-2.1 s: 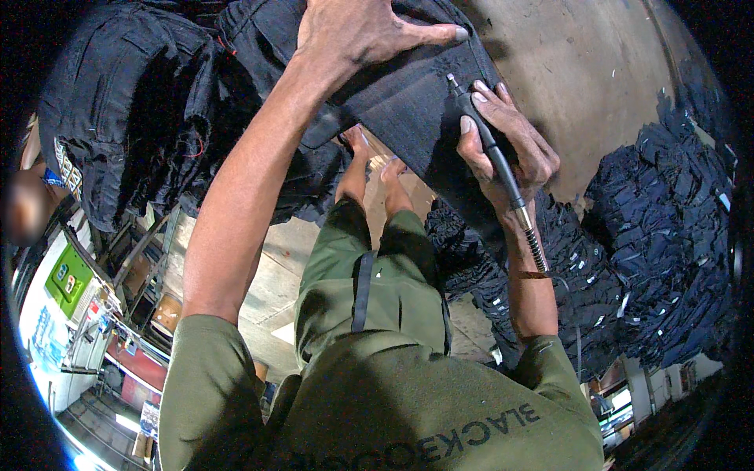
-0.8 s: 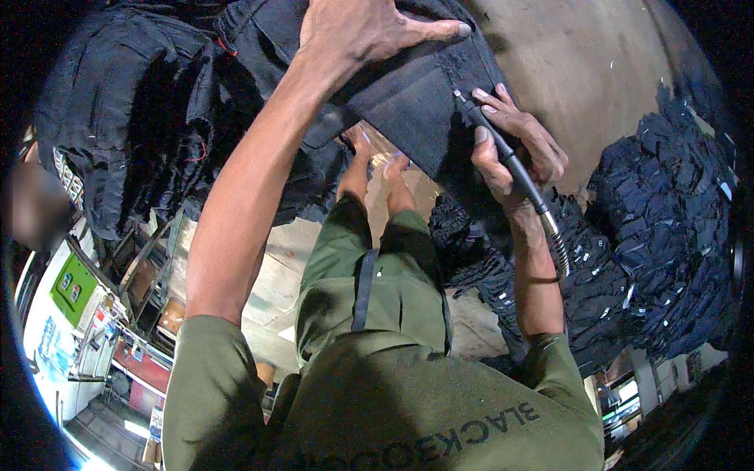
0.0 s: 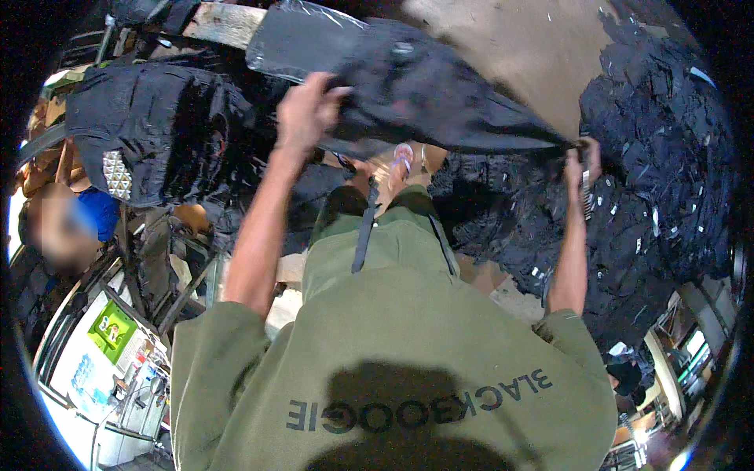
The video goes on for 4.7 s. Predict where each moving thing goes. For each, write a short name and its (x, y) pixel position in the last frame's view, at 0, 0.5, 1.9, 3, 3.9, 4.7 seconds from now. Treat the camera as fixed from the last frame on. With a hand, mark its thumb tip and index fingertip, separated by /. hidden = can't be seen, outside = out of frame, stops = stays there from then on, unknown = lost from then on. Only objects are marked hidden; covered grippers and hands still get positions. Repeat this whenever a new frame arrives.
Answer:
black corded rotary tool: (586, 174) (450, 111) (357, 87) (354, 86) (364, 85) (370, 85)
dark denim jeans: (430, 100) (351, 76) (331, 51) stops
left hand: (345, 90)/(333, 79) (274, 31)/(264, 26) (264, 33)/(244, 22) (265, 25)/(243, 22) stops
right hand: (574, 147)/(582, 136) (414, 106)/(419, 87) (343, 86)/(333, 71) (341, 84)/(332, 70) (348, 81)/(340, 67) (355, 81)/(347, 67)

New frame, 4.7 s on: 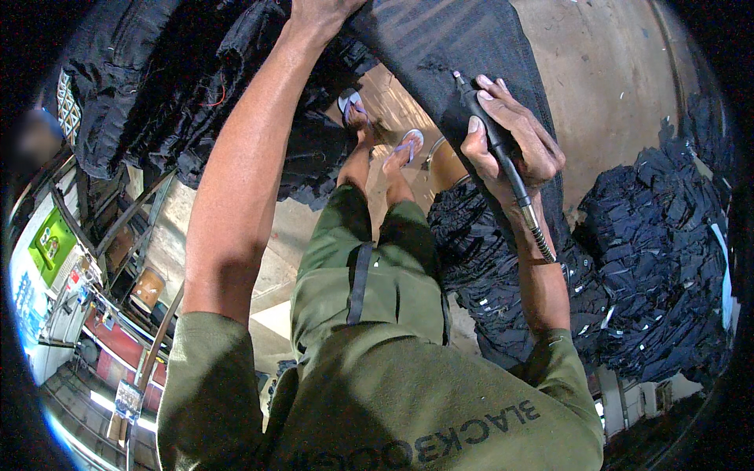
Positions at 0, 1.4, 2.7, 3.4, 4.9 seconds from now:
black corded rotary tool: (495, 141) (570, 246) (525, 311) (499, 297) (536, 232)
dark denim jeans: (457, 53) (461, 51) (260, 200) (260, 164) (260, 164)
dark denim jeans: hidden (470, 257) (470, 257) (492, 267) (500, 257)
left hand: outside outside (237, 262)/(233, 258) (336, 246)/(344, 224) (470, 226)/(465, 203)
right hand: (476, 116)/(482, 95) (563, 215)/(574, 213) (532, 294)/(535, 287) (490, 274)/(510, 279) (511, 221)/(532, 208)

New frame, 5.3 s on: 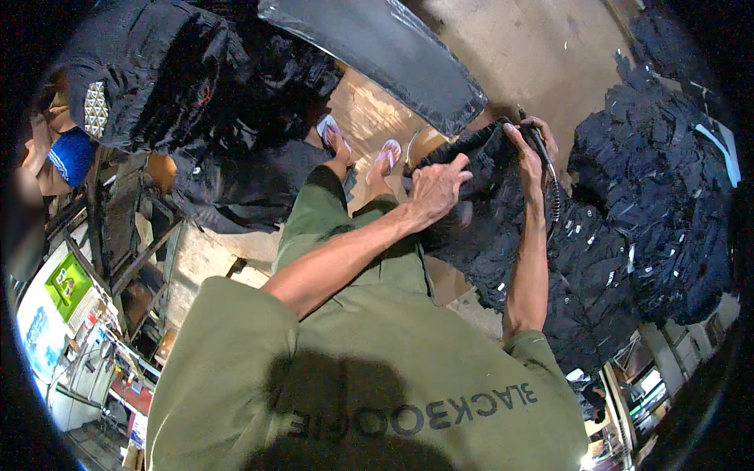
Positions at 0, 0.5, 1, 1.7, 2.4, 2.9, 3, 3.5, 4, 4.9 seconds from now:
black corded rotary tool: (538, 144) (517, 60) outside (448, 61) (421, 58) stops
dark denim jeans: (477, 194) (409, 118) (359, 70) (376, 40) (366, 50) (363, 54) stops
left hand: (470, 174)/(462, 164) (411, 66)/(400, 63) (322, 23)/(317, 19) (360, 18)/(350, 20) (386, 10)/outside (381, 7)/outside (382, 7)/outside (392, 10)/outside stops
right hand: (508, 122)/(521, 118) (478, 44)/(494, 44) (391, 0)/outside (409, 41)/(443, 35) (406, 45)/(410, 29) (396, 40)/(397, 25) (400, 40)/(399, 25) (401, 44)/(405, 27) (402, 45)/(405, 29) (407, 46)/(407, 31)

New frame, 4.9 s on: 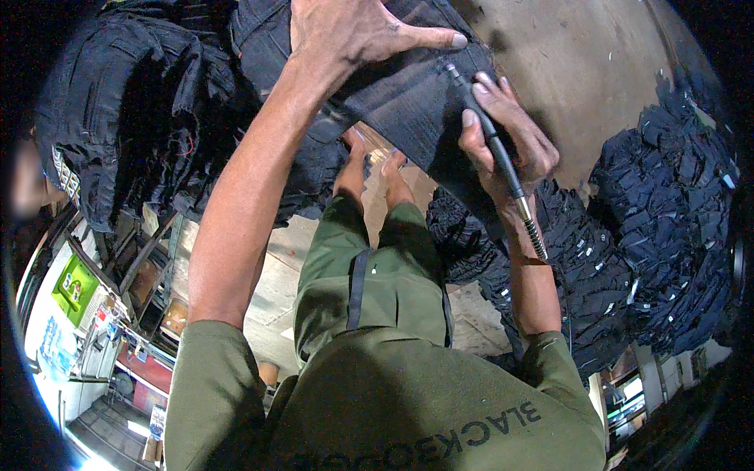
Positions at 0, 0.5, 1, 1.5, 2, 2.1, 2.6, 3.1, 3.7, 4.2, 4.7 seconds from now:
black corded rotary tool: (488, 131) (491, 144) (503, 159) (494, 154) (582, 225) (568, 233) (650, 249) (469, 149) (430, 96) (441, 154) (439, 154)
dark denim jeans: (401, 100) (402, 102) (404, 102) (406, 104) (423, 88) (427, 93) (540, 182) (430, 78) (399, 43) (426, 63) (418, 64)
left hand: (452, 38)/outside (451, 37)/outside (447, 36)/outside (447, 36)/outside outside (297, 20)/(250, 5) (513, 155)/(507, 132) (352, 2)/outside (325, 10)/outside outside outside
right hand: (469, 112)/(475, 93) (474, 116)/(478, 99) (479, 128)/(484, 109) (470, 125)/(477, 106) (574, 189)/(584, 175) (545, 202)/(569, 192) (650, 220)/(661, 228) (431, 144)/(460, 118) (382, 85)/(418, 63) (419, 139)/(418, 116) (418, 133)/(416, 110)

